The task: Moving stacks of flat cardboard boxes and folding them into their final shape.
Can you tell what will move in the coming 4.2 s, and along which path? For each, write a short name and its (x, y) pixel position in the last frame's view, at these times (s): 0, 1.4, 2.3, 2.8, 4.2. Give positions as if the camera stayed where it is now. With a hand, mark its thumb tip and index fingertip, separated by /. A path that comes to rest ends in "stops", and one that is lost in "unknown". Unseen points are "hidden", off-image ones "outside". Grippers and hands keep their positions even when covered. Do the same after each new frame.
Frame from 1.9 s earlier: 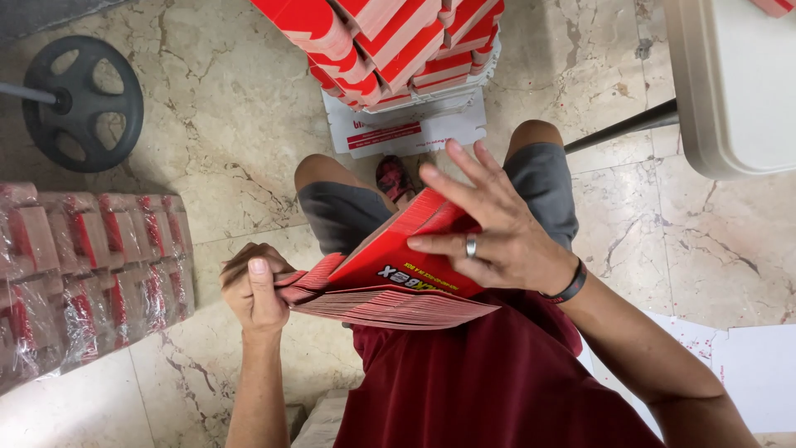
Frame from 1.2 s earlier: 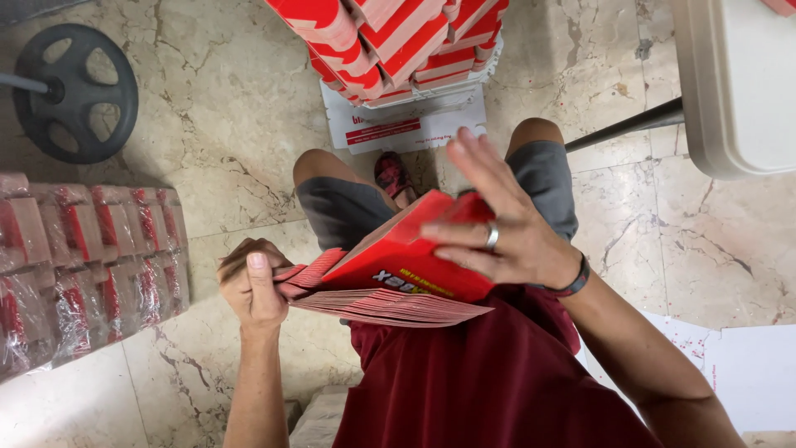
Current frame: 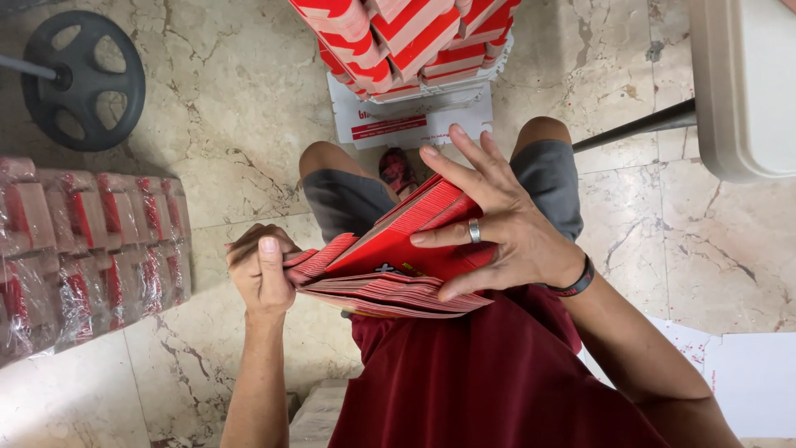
right hand: (439, 298)/(415, 244) (434, 264)/(396, 249) (418, 267)/(390, 256) (412, 309)/(389, 253) (405, 286)/(384, 263)

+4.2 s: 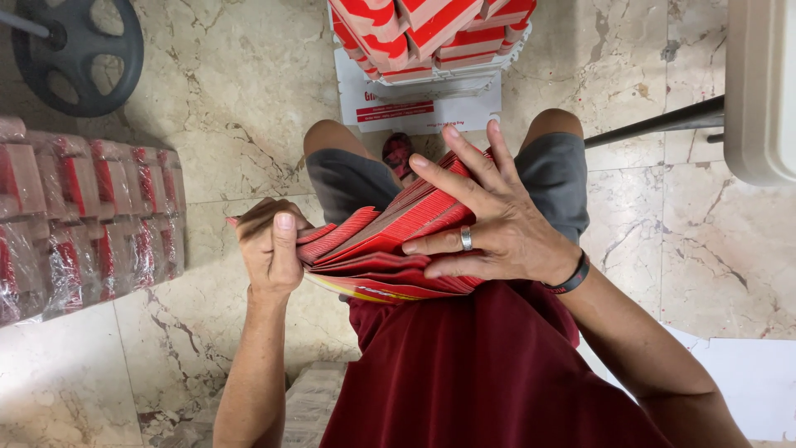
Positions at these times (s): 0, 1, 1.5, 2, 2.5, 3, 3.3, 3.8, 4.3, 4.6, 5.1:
bundle of flat red Snackbox cartons: (396, 241) (433, 189) (555, 121) (769, 1) outside outside outside outside outside outside outside
left hand: (284, 214)/(303, 240) (370, 199)/(404, 157) unknown
right hand: (418, 270)/(397, 245) (501, 282)/(471, 263) outside unknown

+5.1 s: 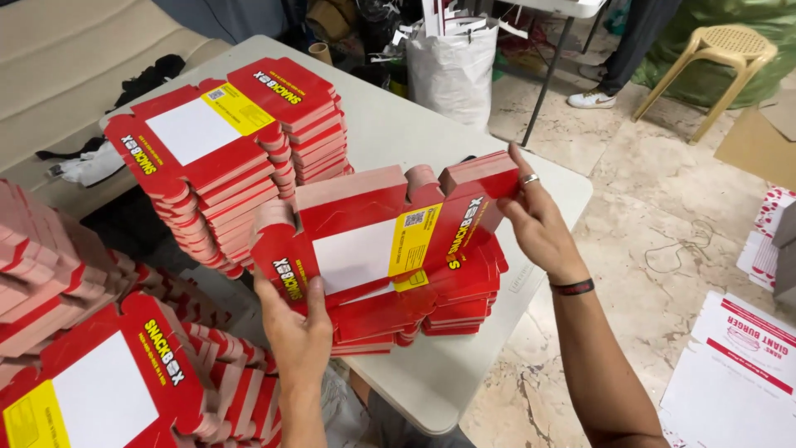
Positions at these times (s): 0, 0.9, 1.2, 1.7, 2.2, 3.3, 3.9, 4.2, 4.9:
bundle of flat red Snackbox cartons: (388, 236) (199, 257) (19, 391) (101, 412) (85, 419) (70, 415) stops
second bundle of flat red Snackbox cartons: (417, 305) (417, 305) (417, 305) (417, 305) (417, 305) (417, 305) (399, 261) (399, 262) (393, 259)
left hand: (313, 280)/(273, 256) outside outside outside outside unknown
right hand: (506, 202)/(513, 147) (224, 197)/(261, 231) (84, 283)/(103, 276) (118, 310)/(151, 272) (94, 350)/(162, 361) (382, 206)/(402, 196) (450, 226)/(474, 222) (452, 228)/(475, 218) (455, 183)/(458, 211)

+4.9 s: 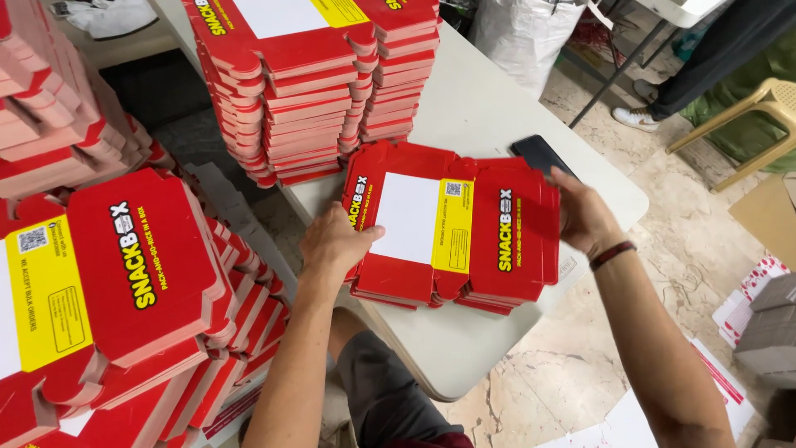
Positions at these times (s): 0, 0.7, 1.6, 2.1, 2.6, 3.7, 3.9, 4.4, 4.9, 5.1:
second bundle of flat red Snackbox cartons: (448, 227) (491, 204) (459, 196) (483, 181) outside outside outside outside outside outside
left hand: (378, 232)/(344, 217) (386, 215)/(376, 156) (396, 212)/(386, 205) (401, 249)/(343, 218) outside outside outside outside outside outside
right hand: (540, 166)/(529, 196) (601, 211)/(639, 167) (587, 178)/(586, 139) (573, 185)/(587, 167) outside outside outside outside outside outside

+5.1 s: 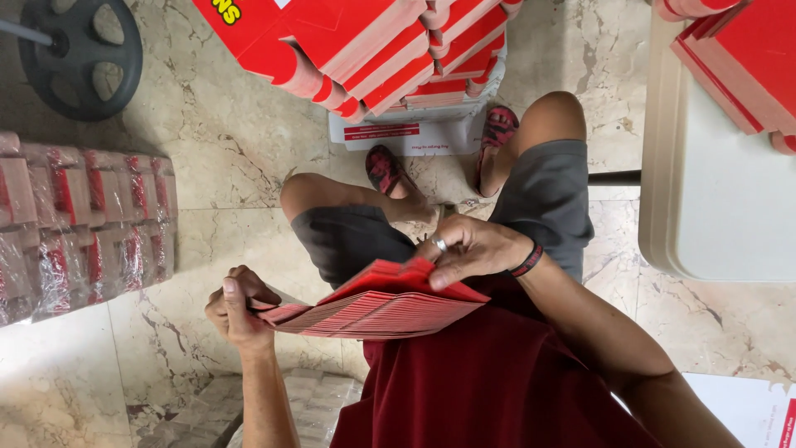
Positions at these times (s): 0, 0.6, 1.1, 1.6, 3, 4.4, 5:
second bundle of flat red Snackbox cartons: (373, 305) (372, 299) (367, 297) (368, 295) (366, 293) (363, 293) (358, 291)
right hand: (425, 289)/(406, 282) (416, 267)/(386, 260) (412, 311)/(378, 274) (403, 272)/(376, 250) (406, 307)/(381, 264) (392, 288)/(372, 268) (392, 312)/(366, 269)

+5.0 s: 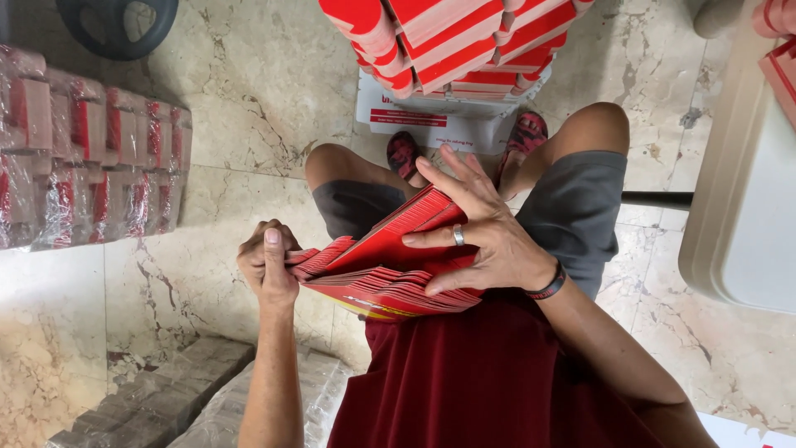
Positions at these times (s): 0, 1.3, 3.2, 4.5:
second bundle of flat red Snackbox cartons: (392, 264) (389, 267) hidden outside
right hand: (426, 289)/(407, 242) (415, 254)/(406, 219) outside outside

